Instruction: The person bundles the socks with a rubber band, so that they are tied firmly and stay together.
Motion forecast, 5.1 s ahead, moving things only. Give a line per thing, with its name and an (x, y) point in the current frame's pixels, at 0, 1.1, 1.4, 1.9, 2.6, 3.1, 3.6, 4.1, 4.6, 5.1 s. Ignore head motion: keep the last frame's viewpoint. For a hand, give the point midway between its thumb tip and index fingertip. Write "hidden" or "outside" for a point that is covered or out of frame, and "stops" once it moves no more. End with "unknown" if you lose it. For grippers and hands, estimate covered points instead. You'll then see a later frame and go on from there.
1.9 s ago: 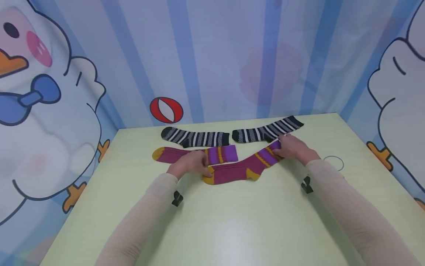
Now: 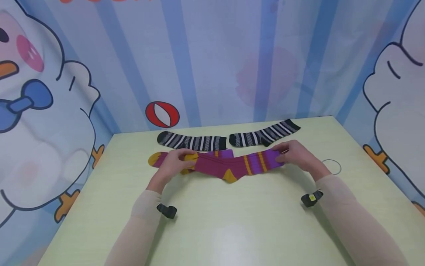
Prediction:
maroon sock with purple cuff and yellow toe: (233, 166) (229, 184) (227, 186) stops
maroon sock with purple cuff and yellow toe: (201, 154) (201, 154) (201, 154) (201, 154) (201, 154) (201, 154) (201, 154) (201, 154) (201, 154) (188, 164)
left hand: (197, 156) (189, 174) (187, 175) (184, 180) (186, 180) (185, 181) (184, 180) (178, 175) (162, 158) (161, 158)
right hand: (269, 153) (264, 167) (263, 171) (262, 173) (262, 173) (262, 173) (263, 173) (259, 165) (244, 158) (233, 153)

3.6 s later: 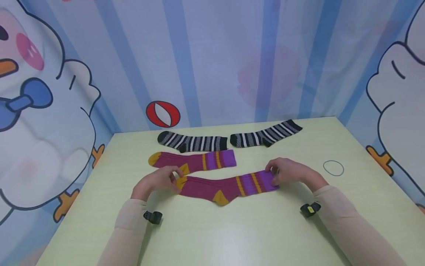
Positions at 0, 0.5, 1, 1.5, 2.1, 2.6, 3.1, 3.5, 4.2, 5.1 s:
left hand: (184, 181) (178, 176) (162, 158) (161, 158) (161, 160) (158, 155) (159, 156) (159, 157) (158, 157) (163, 150)
right hand: (264, 174) (260, 165) (245, 159) (234, 153) (233, 152) (230, 154) (232, 156) (231, 156) (227, 154) (238, 148)

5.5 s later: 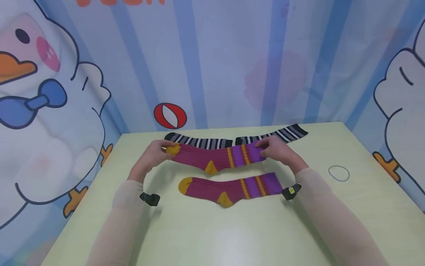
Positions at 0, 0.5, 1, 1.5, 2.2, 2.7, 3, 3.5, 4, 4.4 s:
maroon sock with purple cuff and yellow toe: (217, 159) (228, 169) (230, 178) (232, 185) (231, 188) stops
left hand: (178, 150) (187, 158) (188, 167) (189, 174) (189, 177) stops
right hand: (254, 149) (267, 153) (271, 161) (274, 167) (271, 176) stops

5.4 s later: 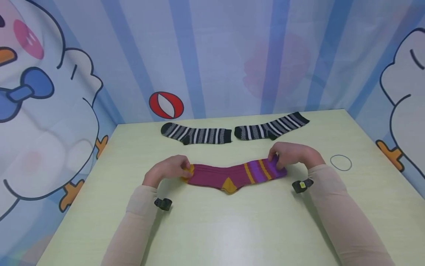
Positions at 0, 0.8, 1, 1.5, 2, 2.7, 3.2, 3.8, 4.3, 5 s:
left hand: (191, 170) (191, 165) (190, 164) (190, 162) (190, 162) (179, 149) (168, 139) (167, 131) stops
right hand: (269, 163) (270, 158) (270, 158) (270, 159) (270, 159) (249, 146) (229, 138) (222, 136) stops

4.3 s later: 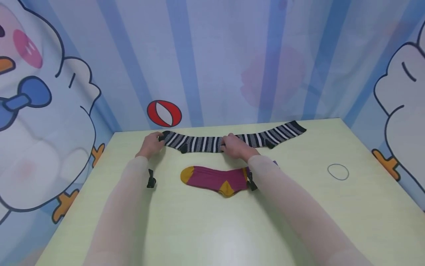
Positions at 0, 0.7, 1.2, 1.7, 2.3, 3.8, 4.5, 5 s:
black and white striped sock: (193, 143) (193, 143) (194, 144) (193, 146) (193, 146) (199, 152) (209, 152) (223, 160)
left hand: (167, 137) (167, 139) (167, 139) (169, 137) (169, 139) (173, 141) (180, 140) (190, 146)
right hand: (220, 145) (220, 146) (220, 146) (219, 147) (219, 147) (224, 143) (238, 140) (255, 145)

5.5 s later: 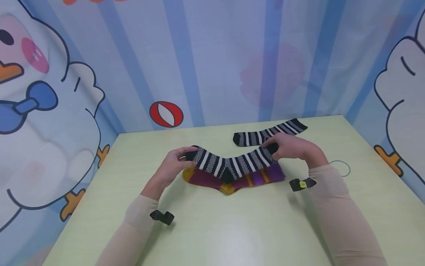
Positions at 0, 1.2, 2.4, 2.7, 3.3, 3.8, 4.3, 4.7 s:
left hand: (198, 155) (202, 163) (202, 164) (202, 165) (201, 167) stops
right hand: (264, 151) (267, 163) stops

